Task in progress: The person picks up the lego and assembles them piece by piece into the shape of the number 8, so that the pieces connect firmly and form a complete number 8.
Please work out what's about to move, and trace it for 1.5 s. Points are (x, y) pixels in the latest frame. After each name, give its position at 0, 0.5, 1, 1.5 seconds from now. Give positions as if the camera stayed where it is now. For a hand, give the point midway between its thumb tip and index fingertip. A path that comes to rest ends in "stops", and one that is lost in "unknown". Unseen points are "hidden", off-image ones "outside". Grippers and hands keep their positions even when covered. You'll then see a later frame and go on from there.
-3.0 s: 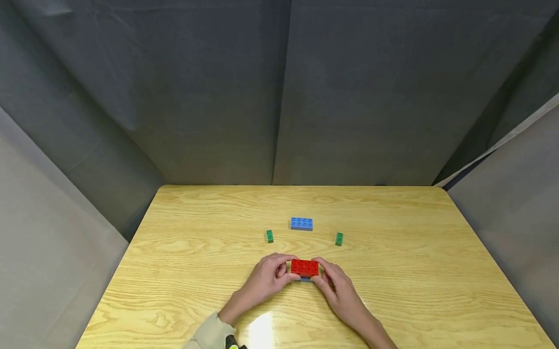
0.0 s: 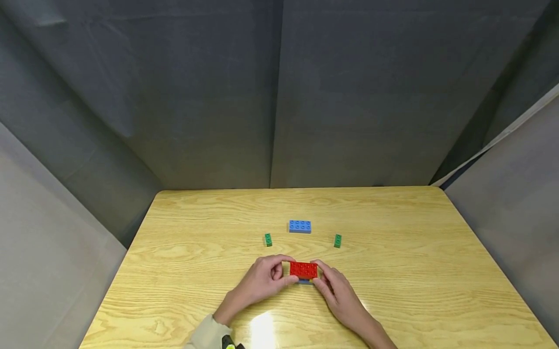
left hand: (305, 268) (302, 263) (292, 250) (281, 242)

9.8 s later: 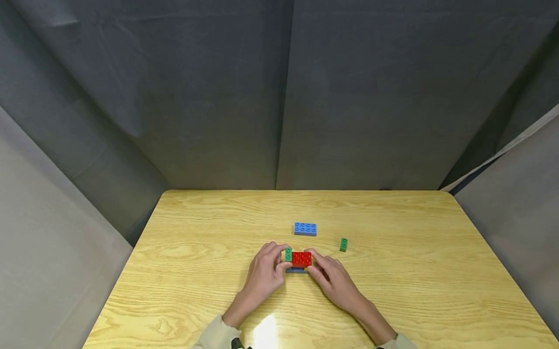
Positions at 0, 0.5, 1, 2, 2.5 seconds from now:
right hand: (315, 256) (314, 256) (314, 256) (329, 247) (341, 242)

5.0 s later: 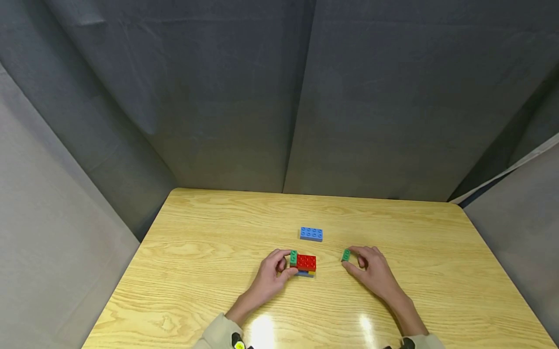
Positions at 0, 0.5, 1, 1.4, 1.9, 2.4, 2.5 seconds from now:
small green lego brick: (346, 255) (343, 256) (341, 256) (338, 256) (335, 254) (331, 254) (330, 254)
right hand: (352, 254) (349, 255) (345, 255) (343, 255) (340, 254) stops

